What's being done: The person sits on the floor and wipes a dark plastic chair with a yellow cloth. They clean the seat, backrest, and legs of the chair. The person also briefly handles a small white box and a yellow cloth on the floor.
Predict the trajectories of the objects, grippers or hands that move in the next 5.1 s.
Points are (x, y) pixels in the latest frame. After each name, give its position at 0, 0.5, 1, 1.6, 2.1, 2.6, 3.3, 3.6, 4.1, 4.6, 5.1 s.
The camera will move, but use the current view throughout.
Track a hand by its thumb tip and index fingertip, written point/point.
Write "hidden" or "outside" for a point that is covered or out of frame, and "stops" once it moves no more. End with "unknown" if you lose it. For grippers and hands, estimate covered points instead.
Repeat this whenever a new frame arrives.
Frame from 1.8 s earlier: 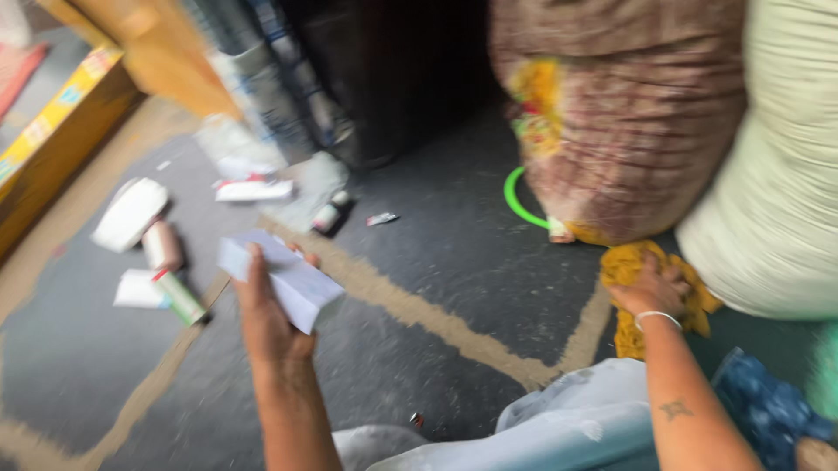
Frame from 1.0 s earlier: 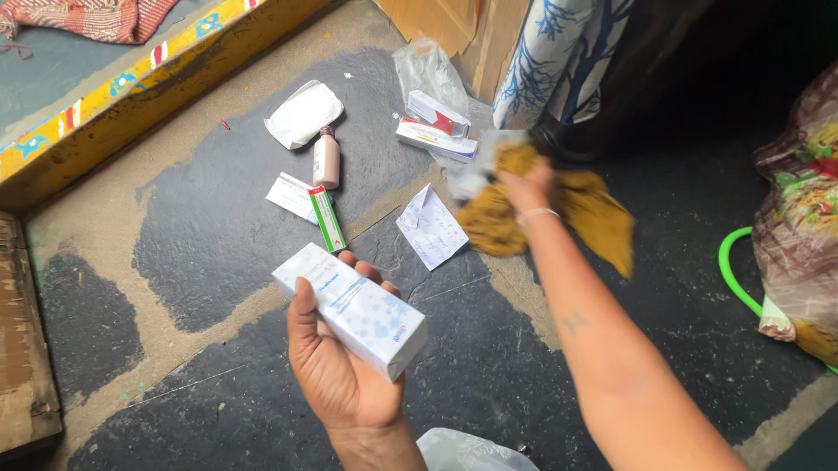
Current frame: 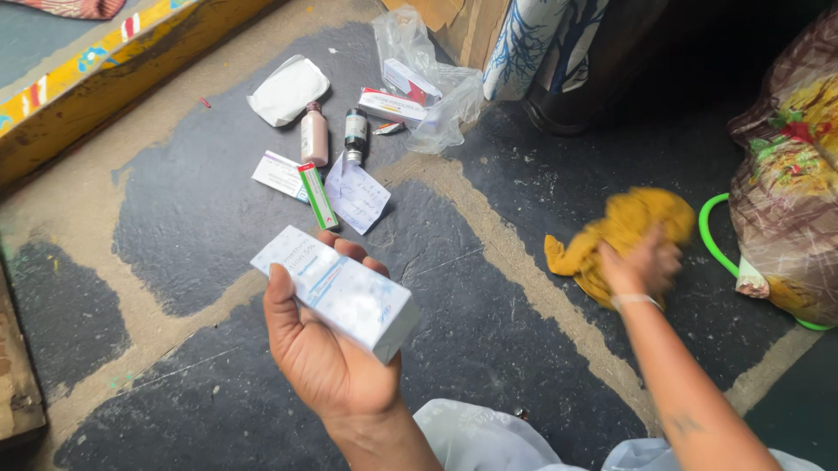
yellow cloth: (626, 238) (460, 170) (544, 389) (352, 128) (568, 407) (382, 218) (229, 361) (332, 145) (317, 376) (572, 215) (504, 150)
white box with blue pattern: (338, 292) (327, 289) (313, 312) (302, 303) (299, 311) (306, 291) (323, 293) (342, 281) (339, 284) (335, 288) (362, 276)
pink bottle: (313, 136) (313, 136) (313, 136) (291, 99) (277, 58) stops
small dark bottle: (355, 135) (355, 135) (355, 135) (328, 60) (335, 23) stops
narrow green and white carton: (318, 196) (318, 196) (318, 196) (264, 162) (264, 161) (264, 161) (264, 161) (275, 89) (278, 75) stops
flat white and blue medicine box: (281, 175) (281, 175) (281, 175) (246, 171) (247, 168) (247, 168) (247, 168) (307, 91) (314, 65) stops
folded paper slip: (356, 194) (356, 194) (356, 194) (344, 74) (318, 20) stops
long white and red carton: (393, 106) (385, 93) (376, 103) (360, 71) (382, 97) stops
white soft packet: (288, 90) (288, 90) (288, 90) (290, 67) (283, 26) stops
left hand: (271, 274)/(318, 238) (268, 280)/(295, 247) (238, 308)/(273, 269) (238, 296)/(263, 265) (226, 306)/(257, 269) (240, 283)/(268, 252) (262, 284)/(298, 252) (284, 266)/(321, 237) (280, 269)/(317, 239) (269, 271)/(308, 239) (296, 259)/(317, 239)
right hand: (602, 247)/(666, 218) (488, 189)/(490, 148) (569, 417)/(535, 407) (396, 159)/(362, 119) (573, 417)/(542, 410) (417, 230)/(381, 207) (301, 328)/(265, 315) (349, 177)/(341, 137) (359, 343)/(337, 318) (577, 238)/(598, 221) (469, 155)/(502, 145)

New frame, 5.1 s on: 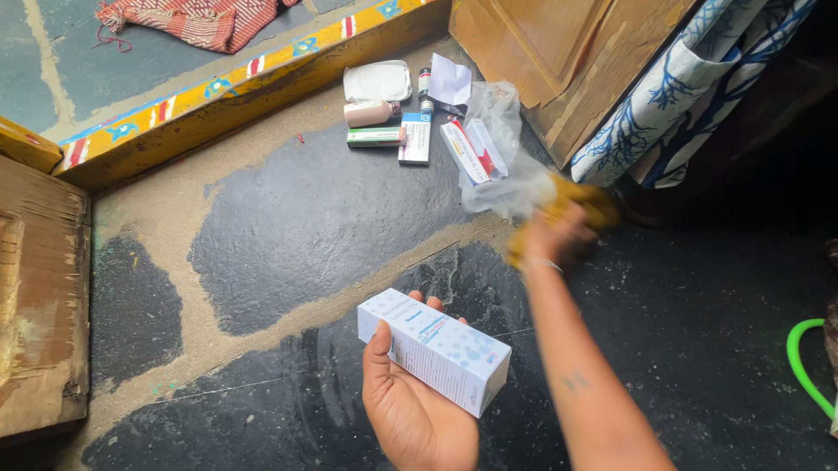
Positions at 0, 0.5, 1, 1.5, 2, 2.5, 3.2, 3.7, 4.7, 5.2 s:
yellow cloth: (570, 216) (609, 251) (671, 286) (459, 252) (707, 358) (404, 262) (705, 309) (438, 263) (596, 390) (629, 317)
white box with blue pattern: (435, 349) (445, 370) (449, 364) (404, 357) (385, 365) (401, 359) (411, 359) (414, 361) (451, 360) (514, 356)
clear plastic bag: (504, 164) (431, 147) stops
left hand: (378, 326)/(392, 300) (384, 339)/(403, 305) (387, 330)/(407, 295) (337, 333)/(362, 299) (313, 346)/(343, 305) (331, 337)/(358, 303) (341, 336)/(371, 300) (341, 337)/(369, 303) (375, 330)/(398, 294) (446, 314)/(463, 290)
right hand: (533, 215)/(568, 210) (626, 262)/(654, 252) (635, 294)/(685, 289) (480, 264)/(485, 234) (657, 373)/(716, 373) (412, 272)/(422, 242) (669, 320)/(727, 298) (439, 301)/(439, 256) (625, 442)/(621, 422) (658, 356)/(659, 323)

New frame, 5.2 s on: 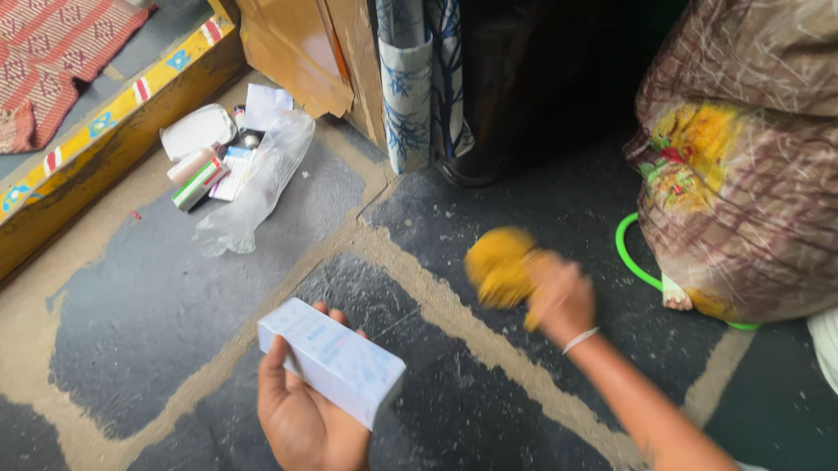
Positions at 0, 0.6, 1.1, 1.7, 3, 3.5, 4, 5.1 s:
yellow cloth: (504, 268) (537, 176) (436, 395) (597, 287) (593, 293) (568, 377) outside (686, 250)
white box with blue pattern: (333, 360) (372, 337) (382, 334) (436, 303) (597, 198) stops
left hand: (276, 343)/(305, 312) (322, 315)/(340, 296) (338, 304)/(341, 290) (434, 287)/(376, 274) (462, 297)/(443, 274) (268, 460)/(247, 422) (297, 455)/(273, 397) (432, 215)/(431, 135)
right hand: (537, 292)/(528, 264) (517, 209)/(532, 180) (422, 408)/(407, 381) (609, 322)/(627, 291) (594, 328)/(611, 298) (580, 384)/(583, 364) outside (723, 240)/(682, 220)

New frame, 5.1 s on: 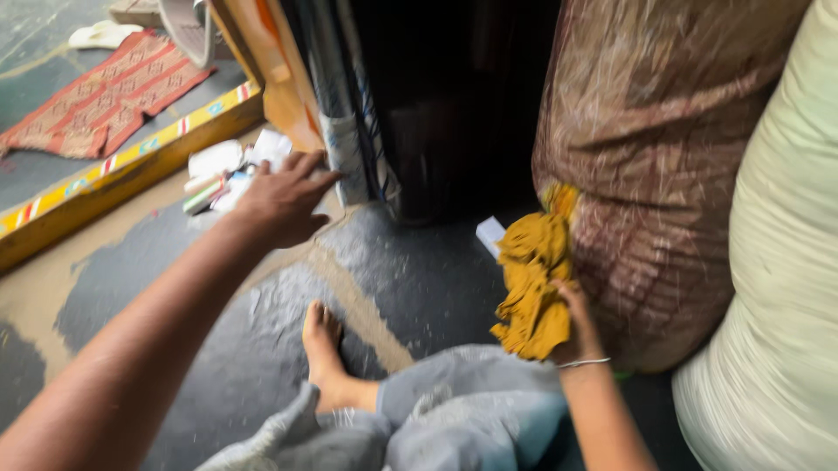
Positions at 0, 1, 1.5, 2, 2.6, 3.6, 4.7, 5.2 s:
yellow cloth: (534, 285) (551, 305) (559, 282) (476, 73) (428, 34) (379, 79) (385, 45) (416, 55)
left hand: (328, 223)/(337, 172) (330, 94)/(319, 98) (294, 98)/(279, 89) (262, 43)/(224, 20) (204, 11)/outside (253, 68)/(295, 62) (359, 78)/(347, 76) (366, 88)/(361, 93)
right hand: (556, 279)/(537, 263) (568, 313)/(558, 303) (579, 271)/(579, 257) (470, 79)/(497, 63) (408, 42)/(422, 27) (380, 110)/(370, 78) (368, 37)/(379, 34) (405, 60)/(421, 52)

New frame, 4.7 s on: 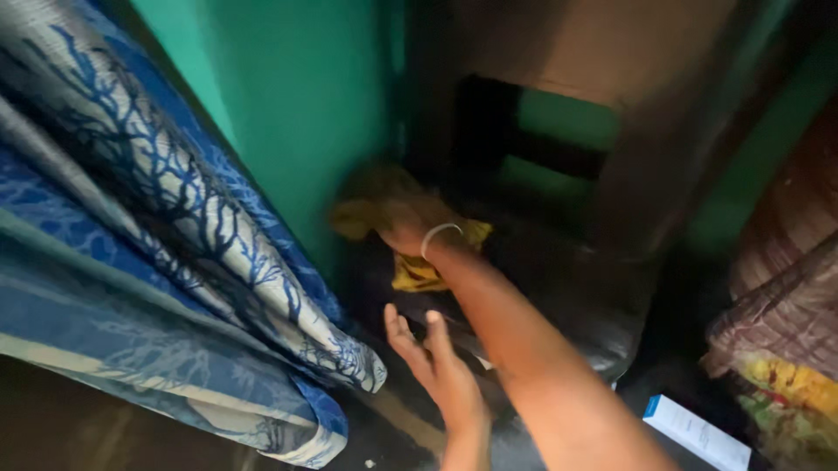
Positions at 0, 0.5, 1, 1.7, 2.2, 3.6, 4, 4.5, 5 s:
yellow cloth: (399, 225) (476, 239) (568, 344) (643, 81) (613, 212) (602, 260) (690, 388) (561, 249) (512, 214)
left hand: (432, 321)/(392, 308) (438, 321)/(410, 311) (434, 320)/(452, 304) (450, 320)/(453, 310) (449, 323)/(461, 312) (460, 317)/(418, 305) (412, 327)/(426, 308) (423, 326)/(442, 309) (403, 322)/(417, 309)
right hand: (375, 228)/(381, 212) (470, 256)/(474, 228) (581, 377)/(586, 333) (640, 106)/(662, 12) (592, 239)/(575, 209) (630, 271)/(641, 243) (685, 326)/(657, 278) (480, 245)/(481, 219) (449, 217)/(455, 185)

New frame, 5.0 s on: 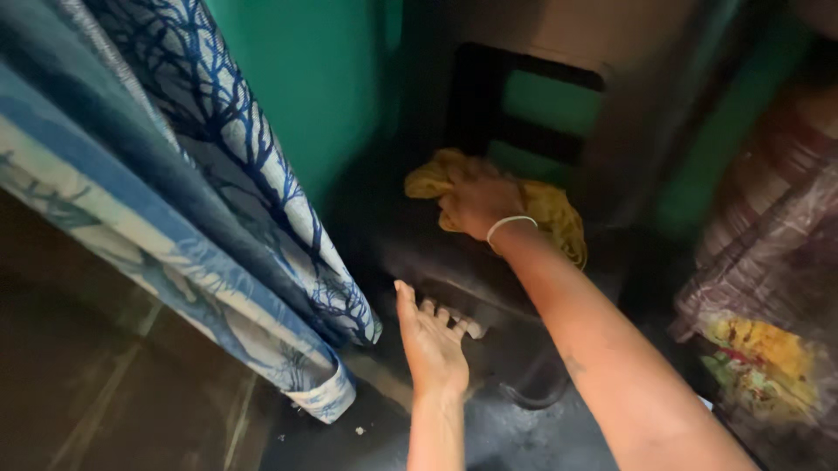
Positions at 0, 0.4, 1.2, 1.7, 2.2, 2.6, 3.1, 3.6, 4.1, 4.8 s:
yellow cloth: (504, 203) (555, 309) (422, 219) (415, 213) (450, 262) (606, 335) (506, 305) (390, 305) (516, 394) (419, 342)
left hand: (399, 292)/(407, 287) (381, 305)/(407, 291) (381, 330)/(413, 311) (366, 326)/(389, 308) (317, 330)/(317, 316) (364, 332)/(375, 306) (281, 360)/(280, 346) (275, 353)/(280, 322) (271, 369)/(277, 337) (302, 355)/(311, 322)
right hand: (445, 201)/(453, 171) (545, 349)/(532, 295) (360, 209)/(357, 187) (328, 237)/(321, 212) (400, 316)/(394, 296) (566, 376)/(549, 357) (478, 349)/(472, 328) (353, 313)/(346, 285) (511, 415)/(487, 390) (382, 346)/(376, 309)

